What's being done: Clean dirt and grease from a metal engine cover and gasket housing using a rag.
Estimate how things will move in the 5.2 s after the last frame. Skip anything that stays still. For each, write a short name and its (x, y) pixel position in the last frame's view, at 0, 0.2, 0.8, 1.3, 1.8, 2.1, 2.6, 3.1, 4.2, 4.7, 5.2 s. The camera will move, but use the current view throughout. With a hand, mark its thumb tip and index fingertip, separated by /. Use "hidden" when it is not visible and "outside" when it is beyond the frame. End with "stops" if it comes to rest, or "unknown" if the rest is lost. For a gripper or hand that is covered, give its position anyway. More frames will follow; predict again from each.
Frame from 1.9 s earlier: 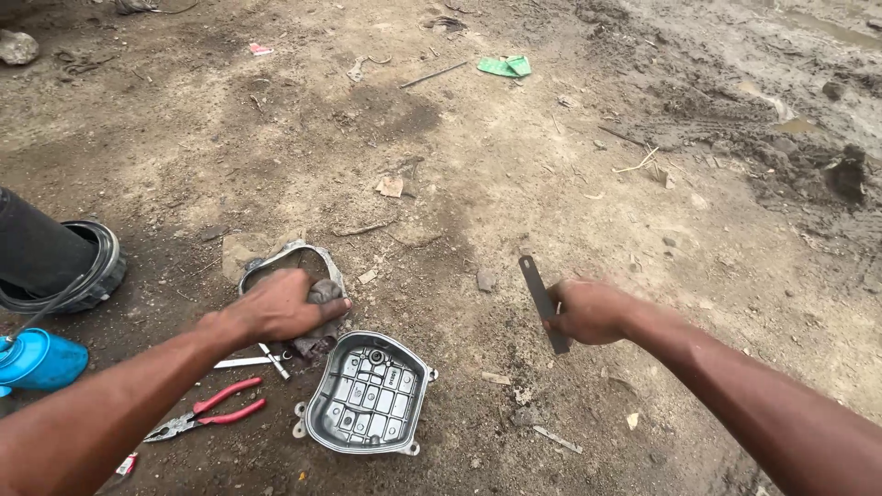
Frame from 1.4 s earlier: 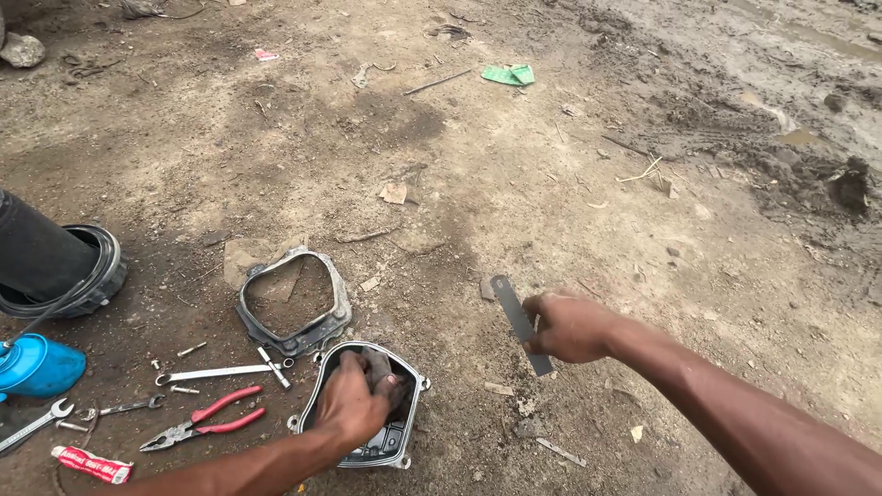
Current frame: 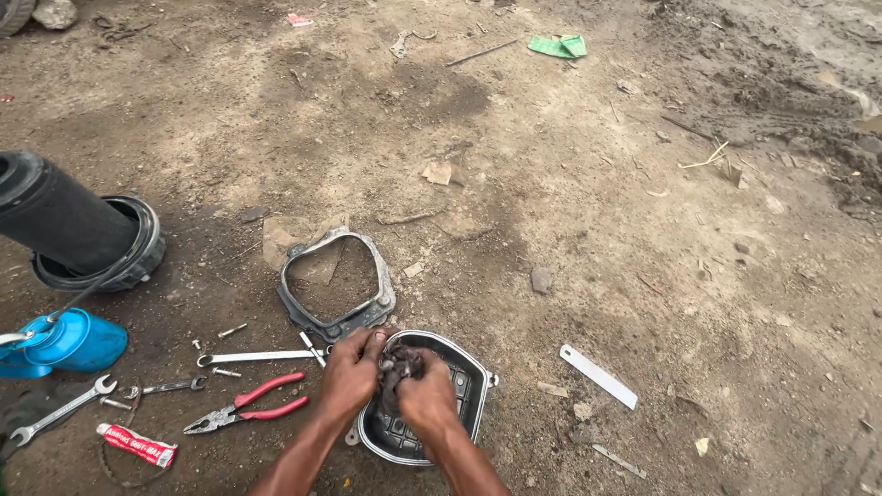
silver metal engine cover: (425, 398) (430, 402) (438, 394) (438, 389) (433, 395) (427, 396) (473, 393) (488, 388) (509, 386) (499, 400) (493, 393)
dirty gray rag: (401, 369) (386, 433) (406, 385) (410, 387) (395, 408) (419, 412) (497, 397) (463, 414) (481, 393) (497, 379) (513, 365)
left hand: (374, 340)/(388, 337) (384, 338)/(391, 330) (393, 334)/(395, 333) (398, 330)/(397, 330) (389, 334)/(385, 336) (384, 350)/(380, 375) (484, 317)/(481, 322) (519, 335)/(503, 327) (533, 328)/(528, 327) (527, 323)/(516, 322) (517, 328)/(509, 326)
right hand: (403, 375)/(411, 356) (413, 411)/(408, 389) (408, 386)/(413, 360) (414, 411)/(419, 386) (411, 425)/(408, 369) (436, 413)/(407, 390) (514, 403)/(497, 387) (494, 423)/(492, 415) (487, 415)/(494, 398) (510, 418)/(507, 407) (498, 393)/(511, 393)

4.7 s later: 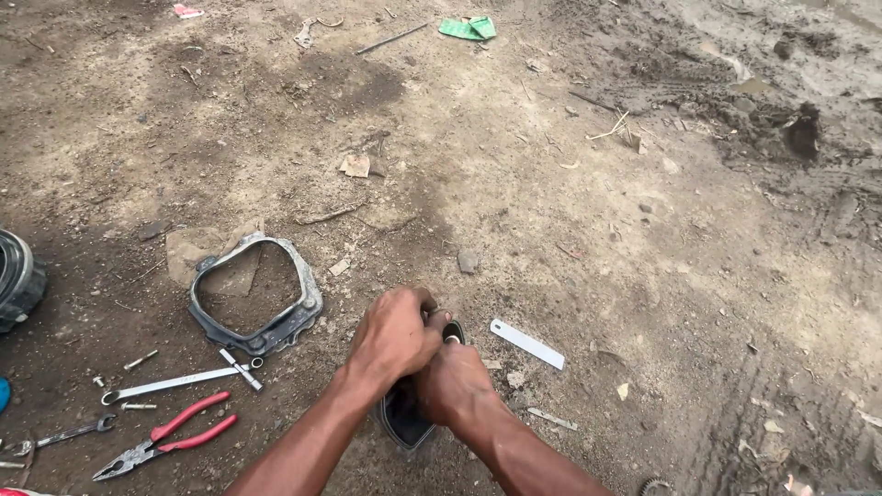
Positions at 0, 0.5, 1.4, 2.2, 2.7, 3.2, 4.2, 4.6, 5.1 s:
silver metal engine cover: (418, 393) (412, 386) (421, 365) (398, 385) (382, 399) (378, 403) (387, 395) (387, 395) (384, 404)
dirty gray rag: (422, 371) (436, 354) (444, 383) (419, 342) (377, 351) (395, 337) (411, 300) (442, 298) (386, 329)
left hand: (438, 312)/(430, 312) (430, 318)/(424, 317) (426, 296)/(429, 268) (362, 334)/(379, 384) (325, 347)/(375, 374) (339, 352)/(368, 371) (333, 299)/(410, 296) (340, 305)/(367, 316) (342, 336)/(346, 347)
right hand: (437, 407)/(435, 396) (422, 384)/(438, 381) (424, 418)/(444, 378) (391, 352)/(396, 343) (372, 357)/(371, 335) (393, 329)/(394, 316) (406, 269)/(405, 274) (439, 276)/(468, 264) (377, 325)/(398, 316)

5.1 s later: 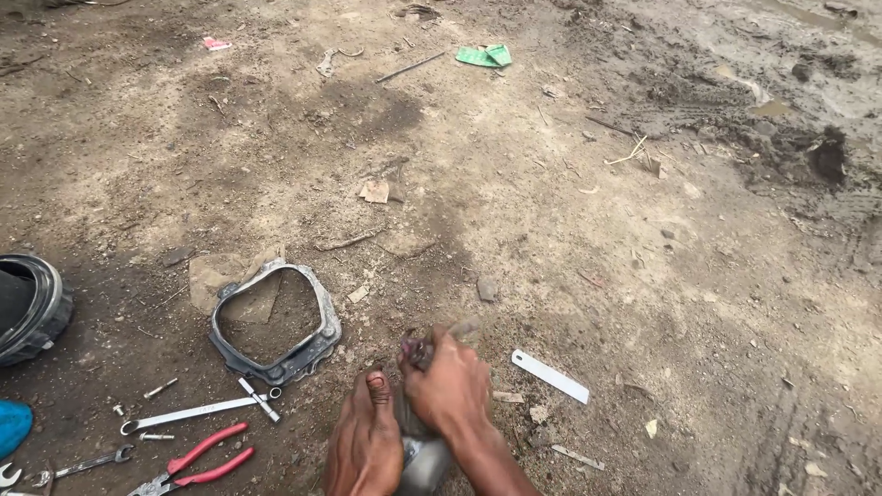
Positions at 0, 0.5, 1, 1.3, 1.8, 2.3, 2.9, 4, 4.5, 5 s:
silver metal engine cover: (420, 444) (414, 452) (421, 460) (422, 481) (425, 355) (442, 401) (430, 407) (426, 404) (450, 409) (458, 398)
dirty gray rag: (418, 361) (430, 363) (423, 386) (431, 381) (514, 311) (546, 319) (471, 358) (663, 446) stops
flat hacksaw blade: (550, 376) (550, 376) (550, 376) (550, 376) (550, 376) (550, 376) (550, 376) (554, 360) (565, 343) (544, 321)
left hand: (375, 370)/(377, 378) (372, 382)/(383, 368) (414, 423)/(389, 410) (409, 414)/(394, 436) (366, 308)/(366, 364) (392, 366)/(388, 412) (442, 327)/(428, 325) (450, 331)/(436, 345) (462, 353)/(460, 342) (473, 341)/(474, 343)
right hand: (409, 357)/(429, 347) (410, 366)/(420, 354) (414, 352)/(425, 356) (431, 367)/(430, 347) (526, 266)/(520, 278) (557, 300)/(563, 289) (475, 316)/(474, 318) (560, 387)/(561, 387) (523, 350)/(528, 347) (512, 333)/(516, 334)

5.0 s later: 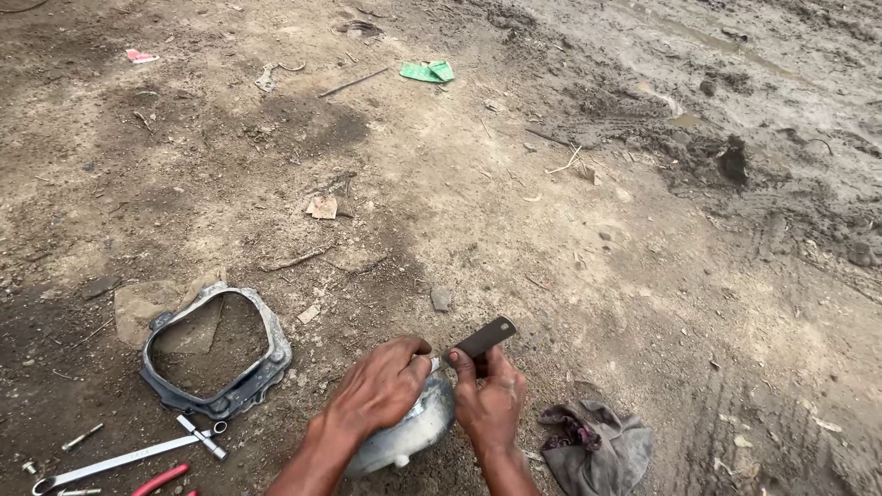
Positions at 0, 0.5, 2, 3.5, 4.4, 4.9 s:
flat hacksaw blade: (478, 342) (472, 337) (471, 351) (478, 347) (484, 359) (478, 360)
left hand: (417, 364)/(419, 364) (418, 361)/(416, 371) (418, 356)/(410, 330) (420, 356)/(414, 339) (421, 358)/(411, 328) (414, 358)/(405, 330)
right hand: (455, 352)/(460, 352) (462, 340)/(462, 340) (450, 367)/(451, 374) (456, 367)/(461, 374) (450, 380)/(449, 388) (447, 379)/(446, 393)

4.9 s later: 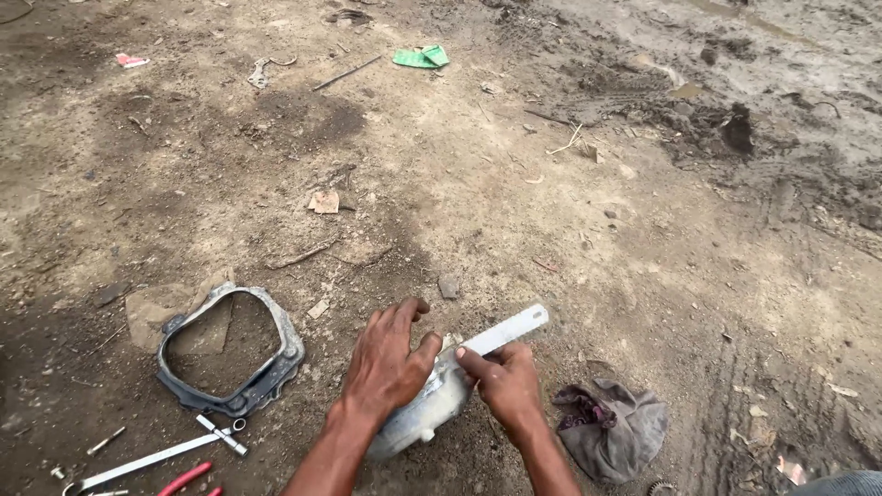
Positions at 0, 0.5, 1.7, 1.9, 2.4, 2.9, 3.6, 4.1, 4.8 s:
silver metal engine cover: (420, 406) (425, 404) (419, 424) (422, 419) (420, 424) (429, 423) (351, 334) (515, 244) (512, 250)
flat hacksaw blade: (499, 335) (513, 299) (476, 335) (469, 337) (489, 330) (492, 332) (509, 249) (606, 175) (581, 196)
left hand: (429, 339)/(419, 312) (431, 343)/(422, 320) (394, 366)/(376, 365) (396, 361)/(381, 363) (400, 379)/(389, 371) (418, 378)/(401, 380) (302, 299)/(318, 319) (503, 188)/(484, 221) (476, 191)/(500, 234)
right hand: (463, 357)/(463, 372) (480, 312)/(480, 320) (457, 362)/(458, 359) (440, 365)/(439, 364) (461, 353)/(459, 348) (469, 354)/(469, 350) (483, 260)/(473, 274) (568, 183)/(554, 200) (540, 200)/(539, 229)

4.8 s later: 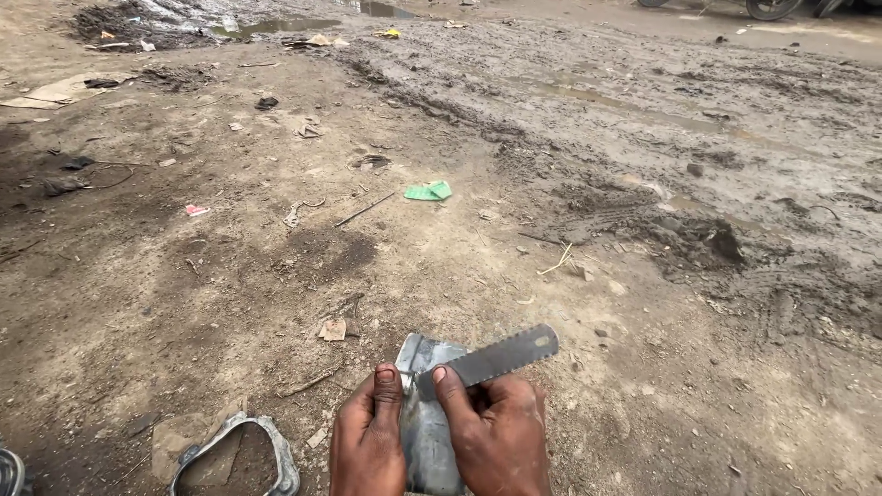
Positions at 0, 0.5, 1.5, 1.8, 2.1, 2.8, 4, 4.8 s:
silver metal engine cover: (430, 413) (437, 410) (424, 402) (422, 400) (420, 401) (405, 398) (391, 393) (404, 419)
flat hacksaw blade: (488, 362) (491, 374) (475, 356) (492, 358) (489, 359) (452, 369) (590, 349) hidden
left hand: (391, 360)/(424, 394) (370, 368)/(416, 396) (377, 361)/(423, 374) (371, 367)/(413, 371) (365, 362)/(407, 370) (359, 359)/(396, 374) (284, 384)/(304, 377) (357, 327)/(381, 352)
right hand: (445, 370)/(453, 393) (433, 366)/(440, 376) (428, 371)/(437, 397) (440, 356)/(445, 386) (435, 362)/(431, 375) (414, 378)/(420, 401) (565, 358)/(572, 382) unknown

